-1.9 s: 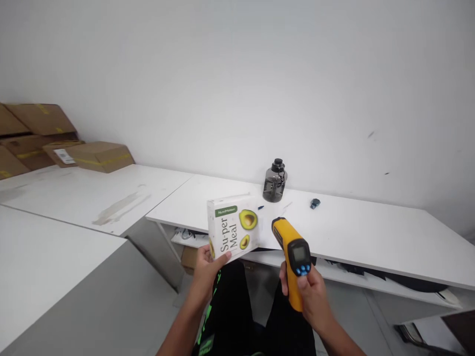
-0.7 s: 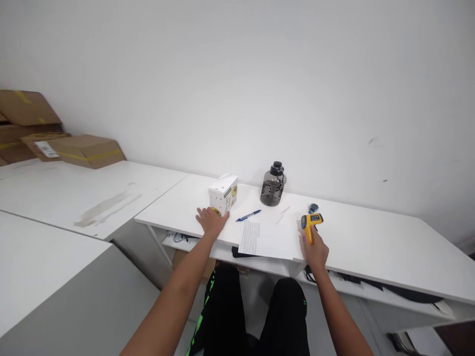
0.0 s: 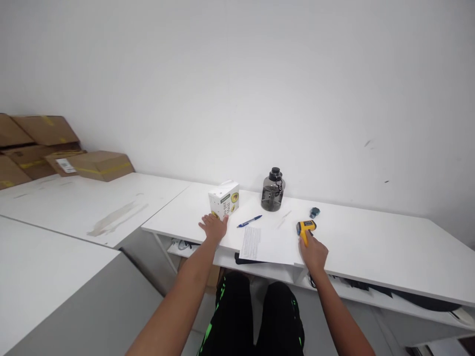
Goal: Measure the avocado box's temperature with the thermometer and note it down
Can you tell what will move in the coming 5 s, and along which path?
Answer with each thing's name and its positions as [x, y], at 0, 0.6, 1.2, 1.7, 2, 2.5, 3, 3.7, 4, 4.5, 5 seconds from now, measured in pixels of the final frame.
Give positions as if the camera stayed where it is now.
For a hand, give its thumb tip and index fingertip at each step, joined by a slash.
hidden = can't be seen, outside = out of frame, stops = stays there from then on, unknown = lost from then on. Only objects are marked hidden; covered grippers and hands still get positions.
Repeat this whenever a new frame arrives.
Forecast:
blue pen: [249, 222] [249, 222] [267, 226] [269, 235] [269, 232] [268, 233] [269, 234] [270, 234] [270, 234] stops
right hand: [303, 237]/[307, 230] [283, 223]/[283, 213] [259, 223]/[261, 226] [260, 236]/[260, 236] [260, 237]/[261, 241] [259, 238]/[260, 243] [260, 239]/[260, 243] [260, 237]/[260, 242] [260, 237]/[261, 241] [261, 237]/[262, 242] [262, 232]/[262, 236]

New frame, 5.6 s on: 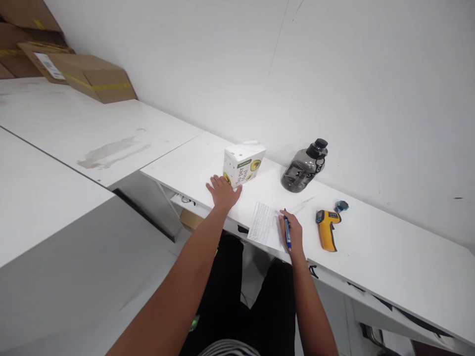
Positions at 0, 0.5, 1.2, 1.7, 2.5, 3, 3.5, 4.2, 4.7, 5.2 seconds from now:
white avocado Super Meal box: [243, 164] [243, 164] [243, 164] [243, 164] [246, 165] [230, 183] [265, 268] [264, 273] [263, 270] [245, 192]
yellow infrared thermometer: [327, 226] [327, 226] [327, 226] [327, 226] [325, 218] [343, 241] [330, 272] [298, 343] [290, 332] [349, 319]
blue pen: [287, 230] [271, 215] [277, 205] [275, 204] [278, 201] stops
left hand: [240, 185]/[221, 177] [242, 187]/[225, 178] [241, 187]/[226, 180] [241, 187]/[224, 179] [240, 185]/[227, 177] [228, 198]/[219, 196] [232, 288]/[222, 254] [229, 302]/[219, 252] [228, 300]/[218, 252] [236, 207]/[216, 197]
right hand: [282, 217]/[280, 212] [283, 216]/[284, 207] [286, 214]/[290, 205] [284, 213]/[287, 206] [315, 224]/[330, 221] [334, 255]/[349, 239] unknown

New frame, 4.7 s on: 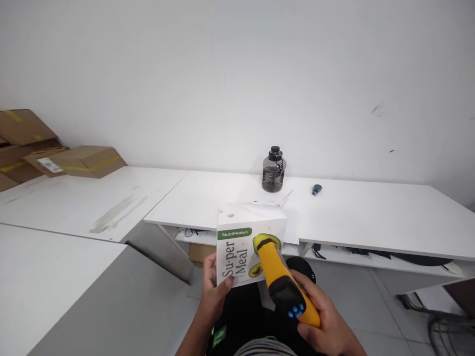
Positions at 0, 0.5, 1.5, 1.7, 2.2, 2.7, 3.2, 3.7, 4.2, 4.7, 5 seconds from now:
white avocado Super Meal box: [249, 246] [230, 203] [236, 187] stops
yellow infrared thermometer: [284, 286] [312, 255] [341, 257] [319, 233] [301, 205] stops
left hand: [230, 275]/[219, 253] [226, 217]/[210, 216] [242, 205]/[223, 200] [242, 205]/[223, 200] [234, 203]/[220, 199] stops
right hand: [298, 326]/[286, 273] [305, 288]/[304, 276] [321, 277]/[323, 260] [310, 248]/[320, 234] [298, 215]/[308, 206] [298, 213]/[309, 203] [297, 213]/[305, 207] stops

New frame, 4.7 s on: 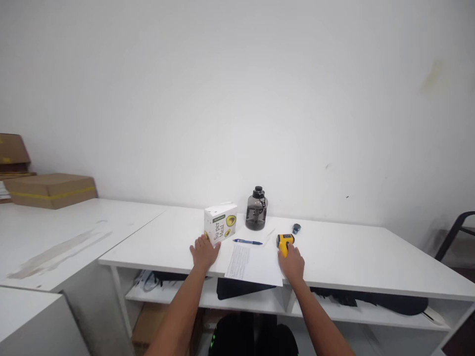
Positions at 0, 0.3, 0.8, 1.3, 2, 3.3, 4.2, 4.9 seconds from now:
blue pen: [248, 241] [248, 241] [248, 241] [248, 241] [251, 241] [269, 243] [263, 251] [263, 249]
left hand: [217, 242]/[203, 236] [218, 242]/[202, 234] [220, 244]/[206, 234] [220, 245]/[209, 241] stops
right hand: [282, 251]/[289, 245] [282, 251]/[289, 245] [282, 251]/[289, 244] [283, 252]/[289, 241] [260, 248]/[258, 244] [259, 236]/[258, 239] [253, 247]/[258, 256] [253, 247]/[259, 256]

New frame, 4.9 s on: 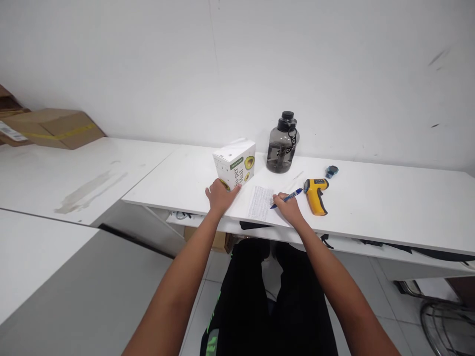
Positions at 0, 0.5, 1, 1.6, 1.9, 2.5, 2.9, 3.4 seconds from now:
blue pen: [287, 198] [287, 197] [288, 197] [290, 196] [278, 197] [262, 190] stops
left hand: [239, 185]/[226, 184] [239, 185]/[226, 184] [240, 185]/[226, 184] [239, 185]/[225, 184] [238, 185]/[225, 183] [236, 185]/[224, 184] [235, 185]/[219, 178] [229, 180]/[223, 176]
right hand: [274, 196]/[281, 205] [275, 195]/[282, 205] [276, 195]/[282, 205] [280, 186]/[275, 193] [276, 192]/[277, 183] [274, 192]/[274, 183] [283, 190]/[280, 186] [307, 193]/[317, 188]

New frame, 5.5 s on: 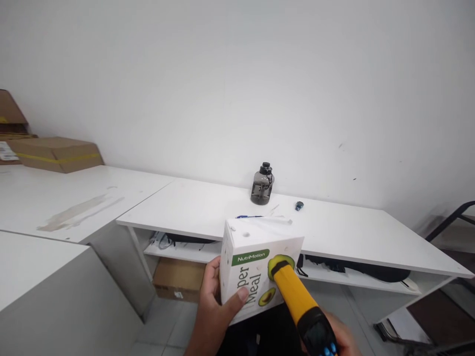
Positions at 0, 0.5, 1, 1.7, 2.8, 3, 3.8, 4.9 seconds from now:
white avocado Super Meal box: [258, 271] [258, 274] [241, 251] [219, 198] [223, 196] stops
yellow infrared thermometer: hidden hidden hidden [314, 265] [293, 223] stops
blue pen: [249, 217] [249, 217] [249, 217] [249, 217] [248, 214] [266, 215] [267, 220] [267, 220]
left hand: [246, 283]/[226, 258] [247, 285]/[226, 259] [227, 256]/[215, 244] [221, 208]/[206, 204] [226, 215]/[206, 203] stops

